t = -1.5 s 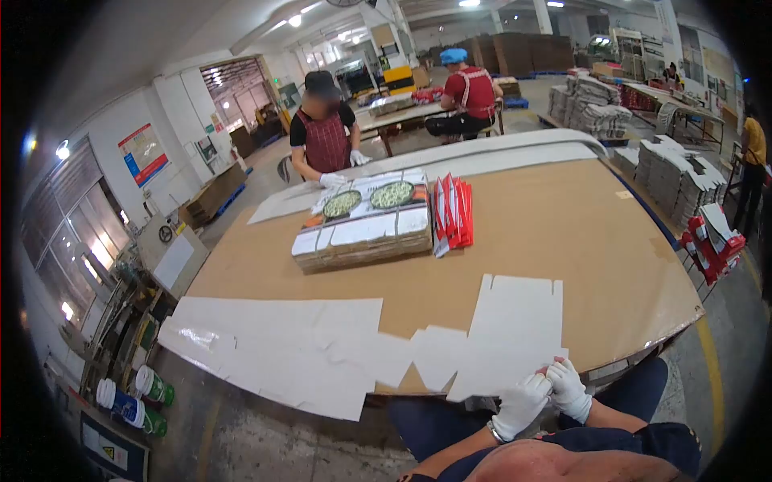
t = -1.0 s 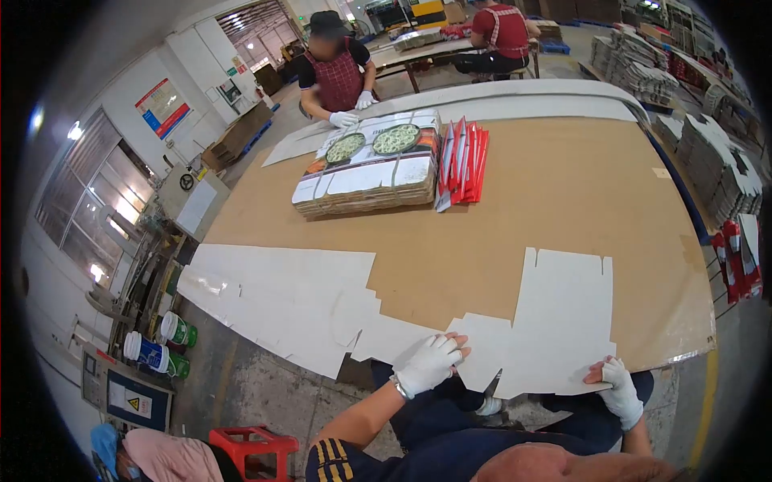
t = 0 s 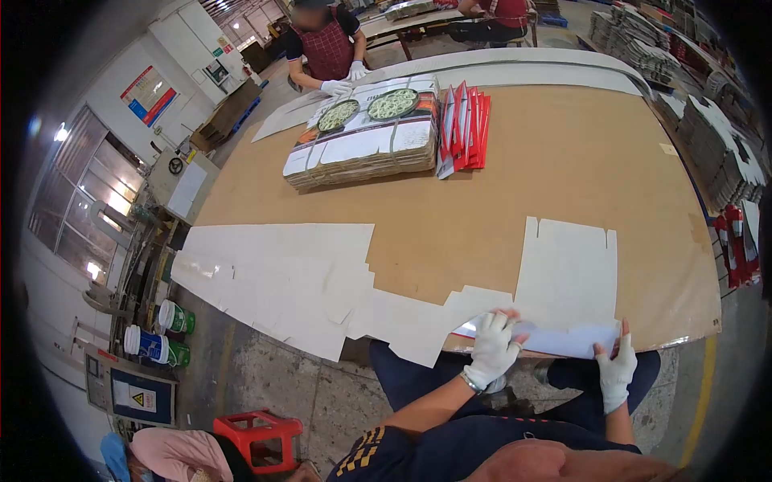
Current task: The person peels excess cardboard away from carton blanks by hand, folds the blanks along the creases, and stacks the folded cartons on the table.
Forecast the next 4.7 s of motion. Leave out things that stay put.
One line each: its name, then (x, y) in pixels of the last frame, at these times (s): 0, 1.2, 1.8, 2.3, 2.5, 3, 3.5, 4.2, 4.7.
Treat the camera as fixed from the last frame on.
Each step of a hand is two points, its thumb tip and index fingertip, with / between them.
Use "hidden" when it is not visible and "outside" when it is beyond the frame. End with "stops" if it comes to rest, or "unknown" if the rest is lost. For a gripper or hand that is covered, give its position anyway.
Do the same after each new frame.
red and white carton blank: (549, 301) (550, 283) (563, 280) (548, 296) (549, 296) (556, 297) (554, 295) (550, 297) (549, 212)
left hand: (522, 340)/(524, 323) (449, 378)/(460, 350) (482, 343)/(483, 320) (415, 358)/(410, 326) (426, 335)/(381, 314) (480, 359)/(488, 323) (488, 353)/(494, 317) (506, 307)/(490, 272) (413, 341)/(384, 308)
right hand: (599, 354)/(627, 322) (587, 342)/(584, 319) (580, 350)/(579, 321) (531, 373)/(526, 337) (531, 372)/(527, 337) (542, 356)/(525, 341) (535, 362)/(523, 347) (543, 380)/(538, 361) (607, 248)/(608, 247)

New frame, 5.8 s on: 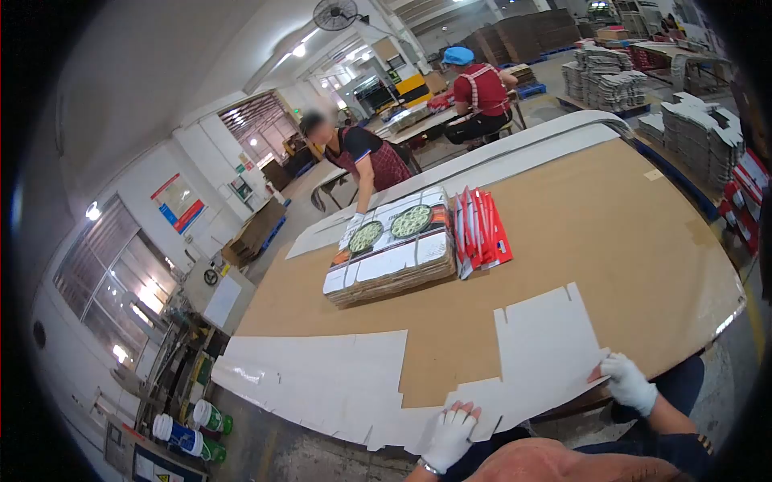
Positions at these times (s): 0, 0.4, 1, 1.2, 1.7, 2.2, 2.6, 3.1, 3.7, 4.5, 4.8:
red and white carton blank: (537, 364) (584, 363) (591, 348) (618, 354) (556, 342) (563, 338) (565, 345) (570, 347) stops
left hand: (469, 430)/(477, 410) (526, 408)/(526, 391) (579, 404)/(579, 373) (595, 416)/(604, 377) (569, 433)/(568, 395) (494, 420)/(498, 411) (528, 423)/(511, 386) (459, 419)/(437, 401) (524, 419)/(525, 387) (531, 408)/(525, 381) (534, 388)/(524, 363)
right hand: (610, 381)/(593, 385) (637, 397)/(643, 381) (614, 419)/(628, 401) (597, 407)/(591, 415) (605, 374)/(598, 357) (618, 369)/(609, 349) (566, 415)/(556, 387) (563, 421)/(557, 391) (572, 402)/(552, 391) (578, 410)/(558, 399) (579, 411)/(558, 398)

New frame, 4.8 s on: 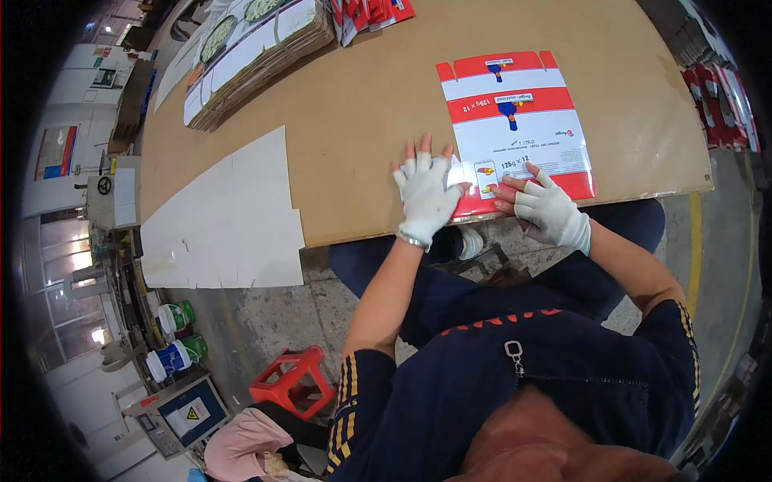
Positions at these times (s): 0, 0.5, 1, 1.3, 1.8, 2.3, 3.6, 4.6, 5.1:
red and white carton blank: (513, 139) (517, 131) outside stops
red and white carton blank: hidden (249, 209) (249, 209) (256, 193) (462, 159) (509, 144) (496, 133) (490, 126) (509, 133)
left hand: (464, 185)/(446, 149) (461, 233)/(448, 195) (305, 278)/(279, 262) (291, 262)/(280, 252) (393, 247)/(390, 220) (469, 229)/(473, 208) (457, 257)/(455, 217) (451, 239)/(420, 178) (378, 210)/(332, 208)
right hand: (526, 223)/(499, 203) (578, 208)/(580, 189) outside (373, 88)/(359, 66) (570, 204)/(555, 200) (582, 213)/(599, 181) (570, 179)/(559, 154) (510, 217)/(491, 178) (514, 229)/(497, 186)

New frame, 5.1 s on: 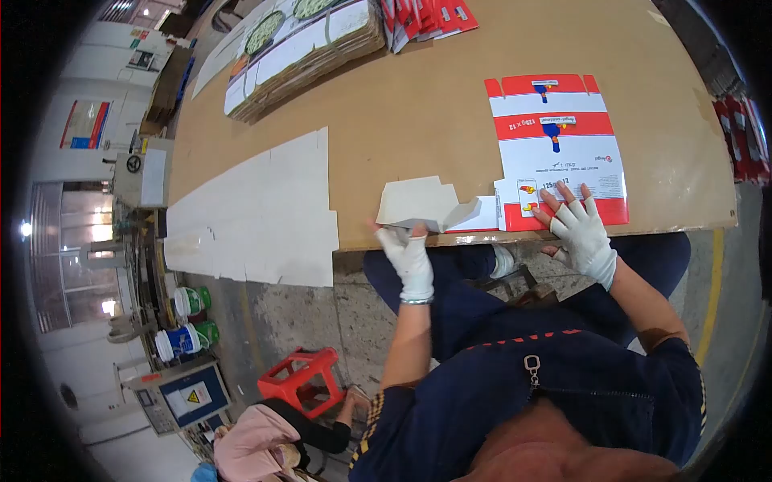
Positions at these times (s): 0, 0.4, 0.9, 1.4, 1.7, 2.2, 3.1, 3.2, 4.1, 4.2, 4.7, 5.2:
red and white carton blank: (555, 159) (554, 158) (550, 159) (551, 160) (550, 160) (561, 158) outside (471, 0) stops
red and white carton blank: hidden hidden hidden hidden hidden hidden (320, 200) (335, 199) (450, 195) (488, 193) (537, 186) (561, 183)
fanned pile of white carton blanks: (256, 217) (256, 217) (256, 217) (256, 217) (256, 217) (256, 217) (266, 218) (273, 218) (290, 213) stops
left hand: (421, 221)/(373, 214) (478, 234)/(485, 198) (496, 233)/(494, 193) (499, 231)/(491, 195) (505, 213)/(484, 176) (542, 257)/(526, 207) (288, 267)/(286, 265) (304, 267)/(302, 267) (379, 268)/(373, 251) (410, 263)/(410, 247) (496, 245)/(493, 237) (552, 243)/(543, 200)
right hand: (548, 253)/(537, 209) (557, 228)/(535, 209) (555, 236)/(534, 216) (551, 246)/(537, 217) (553, 247)/(540, 220) (601, 240)/(603, 227) (477, 37)/(469, 20) (431, 146)/(403, 132) (557, 217)/(537, 212) (595, 226)/(584, 214) (629, 216)/(634, 196) (635, 256)/(645, 246)

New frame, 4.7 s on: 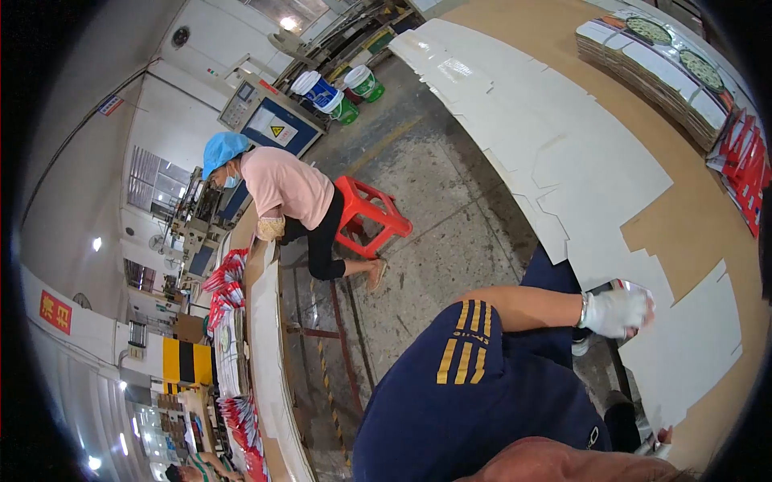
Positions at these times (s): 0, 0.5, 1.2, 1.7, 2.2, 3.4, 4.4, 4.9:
red and white carton blank: (675, 337) (688, 354) (712, 379) (709, 333) (704, 338) (702, 350) (705, 350) hidden
left hand: (631, 328)/(637, 323) (642, 373)/(670, 348) (618, 413)/(666, 387) (618, 299)/(625, 296) (614, 336)/(653, 297) (631, 329)/(661, 318) (670, 338)/(685, 303) (583, 266)/(593, 220)
right hand: (665, 429)/(679, 425) (642, 449)/(648, 454) (667, 414)/(693, 404) (675, 410)/(697, 386) (635, 380)/(664, 352) (647, 380)/(657, 352) (614, 405)/(627, 392) unknown

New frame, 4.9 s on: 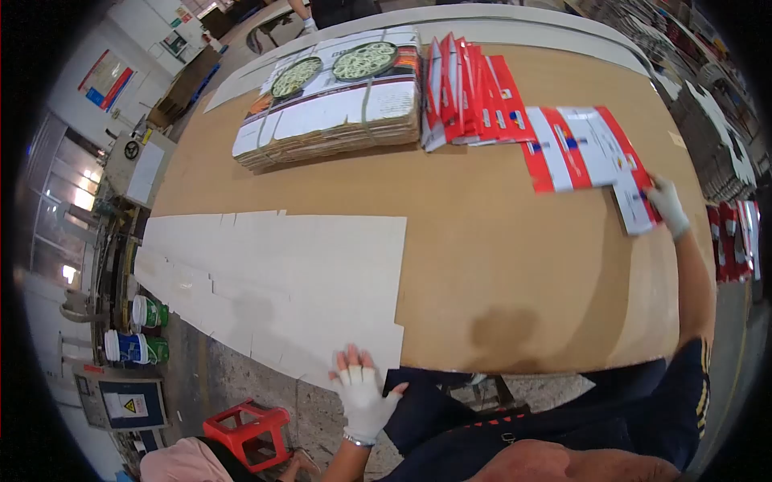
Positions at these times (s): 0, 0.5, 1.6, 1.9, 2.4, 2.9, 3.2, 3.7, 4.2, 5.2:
red and white carton blank: (591, 157) (482, 108) hidden hidden hidden hidden hidden hidden hidden hidden
red and white carton blank: (350, 295) (363, 314) (552, 326) (557, 296) (580, 301) (611, 290) (621, 297) (626, 285) (555, 286) (567, 282)
left hand: (400, 385)/(367, 350) (365, 401)/(360, 387) (502, 371)/(508, 355) (523, 380)/(520, 365) (561, 379)/(566, 344) (572, 396)/(593, 366) (582, 400)/(604, 367) (570, 378)/(587, 355) (513, 401)/(516, 377) (510, 366)/(491, 326)
right hand: (643, 189)/(641, 173) (482, 196)/(477, 166) (610, 381)/(620, 357) (620, 343)/(639, 320) (593, 367)/(595, 352) (605, 359)/(600, 349) (612, 360)/(611, 349) (607, 351)/(616, 328) (598, 344)/(594, 325) (571, 354)/(565, 334)

